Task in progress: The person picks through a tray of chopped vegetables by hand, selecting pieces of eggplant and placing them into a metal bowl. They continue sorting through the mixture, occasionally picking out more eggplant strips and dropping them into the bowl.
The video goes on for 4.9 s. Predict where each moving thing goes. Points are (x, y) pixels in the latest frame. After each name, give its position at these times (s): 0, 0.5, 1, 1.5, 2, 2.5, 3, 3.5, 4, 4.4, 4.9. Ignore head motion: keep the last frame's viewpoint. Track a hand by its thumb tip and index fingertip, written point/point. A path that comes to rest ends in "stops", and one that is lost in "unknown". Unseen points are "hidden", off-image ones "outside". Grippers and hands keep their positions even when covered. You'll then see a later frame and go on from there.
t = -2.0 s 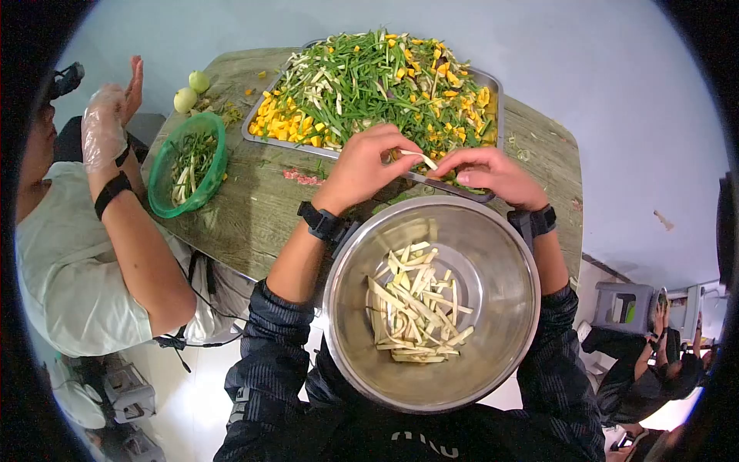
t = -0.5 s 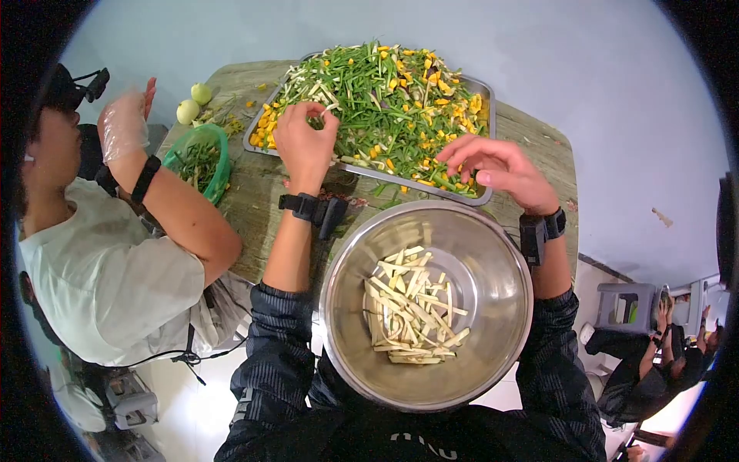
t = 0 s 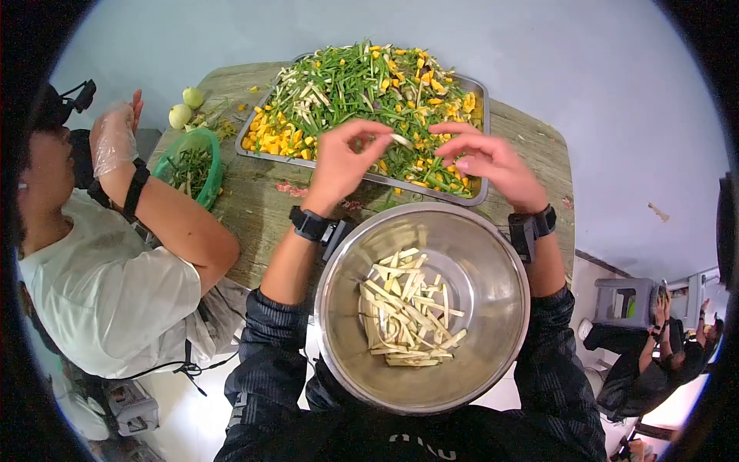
short pale eggplant strip: (400, 140) (447, 130) hidden hidden hidden hidden hidden hidden hidden hidden hidden
thin pale eggplant strip: hidden hidden hidden hidden hidden hidden (356, 120) (402, 133) (425, 150) (461, 133) hidden
small eggplant strip: hidden hidden hidden hidden hidden hidden hidden hidden hidden (368, 102) (389, 89)
left hand: (388, 141)/(387, 132) (370, 140)/(377, 131) (321, 126)/(320, 117) (326, 103)/(305, 82) (323, 101)/(315, 99) (315, 97)/(314, 94) (345, 123)/(347, 116) (385, 125)/(386, 119) (410, 147)/(407, 142) (359, 99)/(356, 95) (377, 95)/(376, 86)
right hand: (459, 164)/(440, 155) (464, 151)/(448, 145) (473, 170)/(453, 165) (439, 172)/(433, 173) (439, 172)/(434, 173) (439, 174)/(434, 174) (439, 173)/(434, 173) (448, 164)/(440, 161) (447, 162)/(435, 160) (484, 134)/(471, 135) (469, 212)/(450, 201)

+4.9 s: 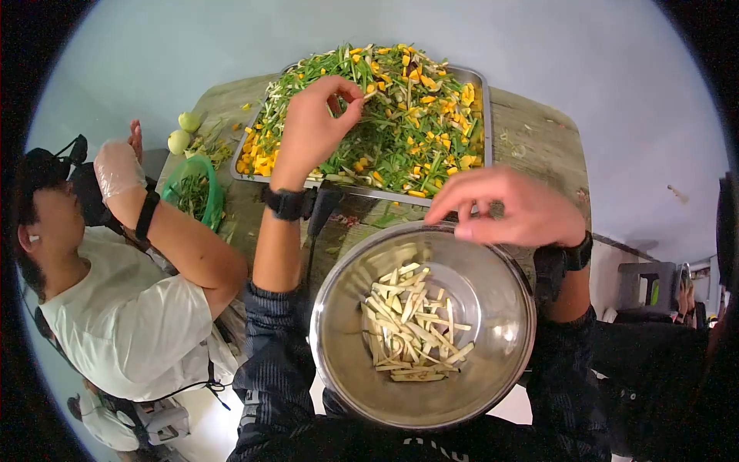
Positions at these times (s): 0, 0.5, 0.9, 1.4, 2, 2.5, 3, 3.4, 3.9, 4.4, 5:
long pale eggplant strip: hidden hidden hidden hidden (418, 89) (425, 116) (434, 75) (406, 94) (446, 108) (445, 131) (441, 137)
curved eggplant strip: hidden hidden hidden hidden hidden (405, 119) (405, 119) (392, 114) (371, 117) (409, 120) (411, 121)
left hand: (356, 106)/(353, 96) (413, 167)/(413, 157) (386, 108)/(383, 97) (367, 90)/(365, 83) (357, 81)/(363, 77) (371, 90)/(380, 96) (391, 116)/(391, 110) (376, 112)/(375, 108) (375, 93)/(378, 89) (394, 106)/(393, 104) (402, 101)/(401, 99)
right hand: (458, 235)/(438, 222) (451, 170)/(442, 172) (444, 157)/(439, 163) (394, 96)/(392, 86) (415, 79)/(410, 70) (421, 111)/(421, 111) (428, 68)/(420, 72) (399, 99)/(409, 94) (416, 94)/(423, 103) (421, 112)/(423, 124) (417, 112)/(428, 129)

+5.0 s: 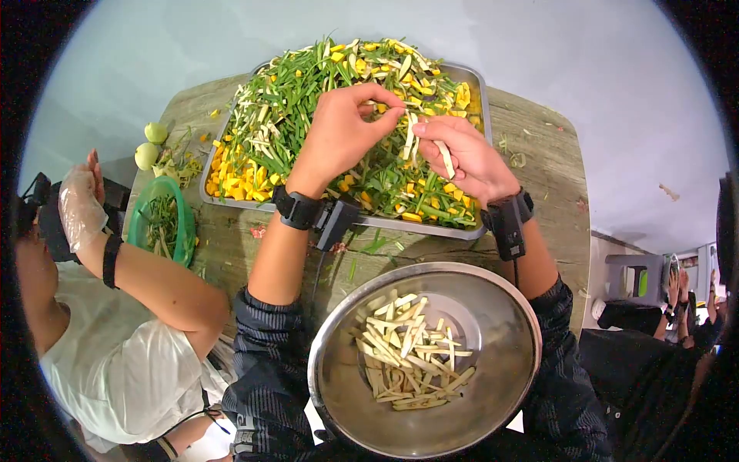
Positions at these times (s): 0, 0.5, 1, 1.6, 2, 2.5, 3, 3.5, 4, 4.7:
long pale eggplant strip: (445, 156) (462, 159) hidden hidden hidden hidden hidden hidden hidden hidden
curved eggplant strip: (409, 136) (424, 149) hidden hidden hidden hidden hidden hidden hidden hidden
left hand: (397, 111)/(396, 107) (403, 121)/(393, 130) (385, 339)/(424, 330) (397, 191)/(394, 183) (390, 184)/(393, 173) (380, 181)/(382, 169) (342, 142)/(343, 138) (339, 141)/(339, 137) (332, 135)/(329, 133) (353, 140)/(346, 135)
right hand: (415, 125)/(429, 146) (427, 134)/(448, 153) (473, 367)/(431, 363) (434, 132)/(423, 123) (432, 129)/(424, 117) (440, 121)/(429, 115) (447, 184)/(423, 176) (430, 85)/(425, 77) (493, 304)/(468, 294) (401, 68)/(404, 62)

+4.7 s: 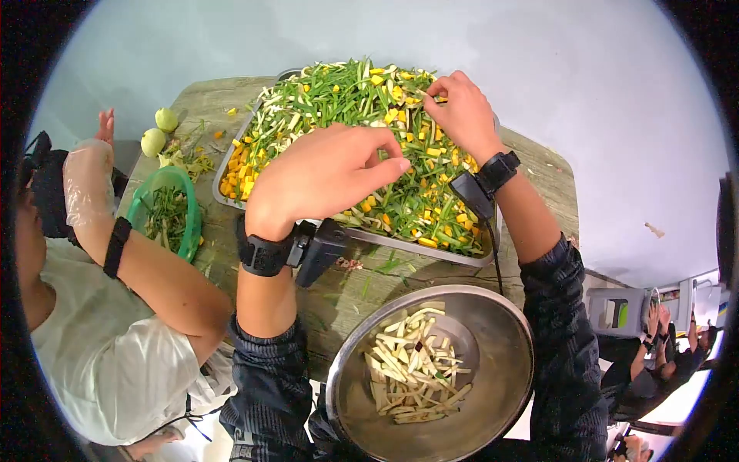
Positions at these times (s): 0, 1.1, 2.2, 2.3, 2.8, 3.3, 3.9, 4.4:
bunch of eggplant strips: hidden (386, 151) (389, 116) (381, 109) (376, 119) (333, 100) (387, 139) (337, 68)
long white eggplant strip: hidden hidden (488, 38) (485, 36) (415, 63) hidden hidden hidden
left hand: (402, 167)/(389, 160) (399, 121)/(390, 137) (388, 124)/(412, 109) (391, 120)/(425, 97) (383, 68)/(419, 75) (322, 55)/(357, 56) (410, 132)/(413, 107) (354, 70)/(373, 50)
right hand: (433, 101)/(436, 96) (406, 147)/(409, 138) (493, 44)/(488, 28) (492, 52)/(484, 34) (424, 88)/(429, 80) (383, 138)/(397, 131) (406, 114)/(413, 107) (448, 107)/(450, 101)

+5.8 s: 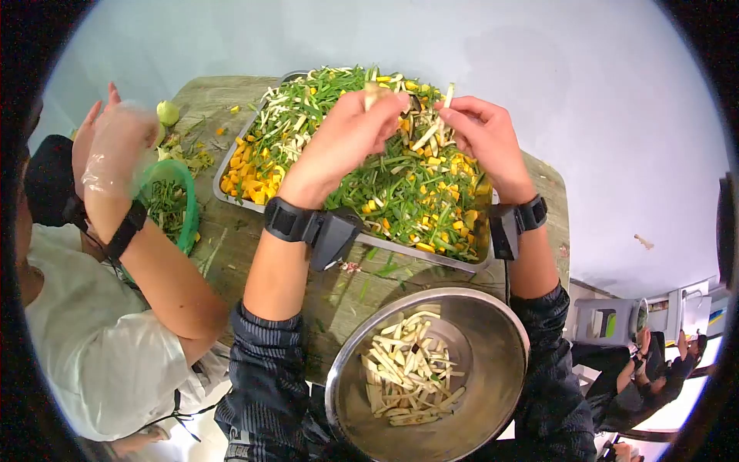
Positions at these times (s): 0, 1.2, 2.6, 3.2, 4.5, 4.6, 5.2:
bunch of eggplant strips: (373, 97) (399, 114) (397, 115) (390, 111) (354, 95) stops
left hand: (410, 104)/(394, 130) (418, 95)/(414, 115) (422, 115)/(431, 135) (410, 97)/(418, 126) (374, 81)/(393, 90) (374, 83)/(392, 87) (380, 83)/(377, 106)
right hand: (442, 113)/(441, 113) (442, 151)/(449, 153) (434, 152)/(436, 153) (459, 137)/(454, 133) (428, 116)/(425, 120) (420, 117)/(421, 110) (424, 110)/(430, 104)

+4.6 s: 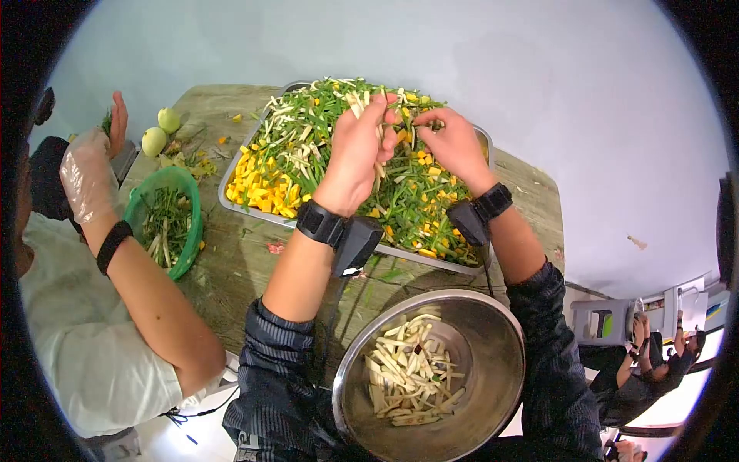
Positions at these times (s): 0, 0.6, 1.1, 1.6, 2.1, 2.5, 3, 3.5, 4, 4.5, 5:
bunch of eggplant strips: (360, 107) (361, 108) (364, 107) (379, 115) (358, 109) (365, 110) (324, 96) (326, 95) (368, 109) (389, 115) (364, 103)
purple-skinned eggplant strip: hidden hidden hidden hidden hidden hidden (377, 153) (386, 160) (442, 123) (417, 136) (384, 118)
left hand: (380, 96)/(396, 100) (386, 96)/(382, 118) (391, 102)/(385, 118) (406, 111)/(406, 125) (380, 94)/(395, 114) (389, 100)/(400, 120) (346, 84)/(356, 95) (352, 88)/(358, 97) (395, 105)/(390, 125) (413, 113)/(419, 133) (391, 97)/(400, 113)
right hand: (420, 128)/(421, 120) (424, 120)/(429, 114) (438, 121)/(441, 114) (416, 123)/(414, 116) (411, 146)/(422, 146) (424, 130)/(431, 131) (387, 167)/(393, 164) (394, 171)/(402, 165) (453, 137)/(458, 132) (486, 132)/(485, 129) (447, 164)/(445, 155)

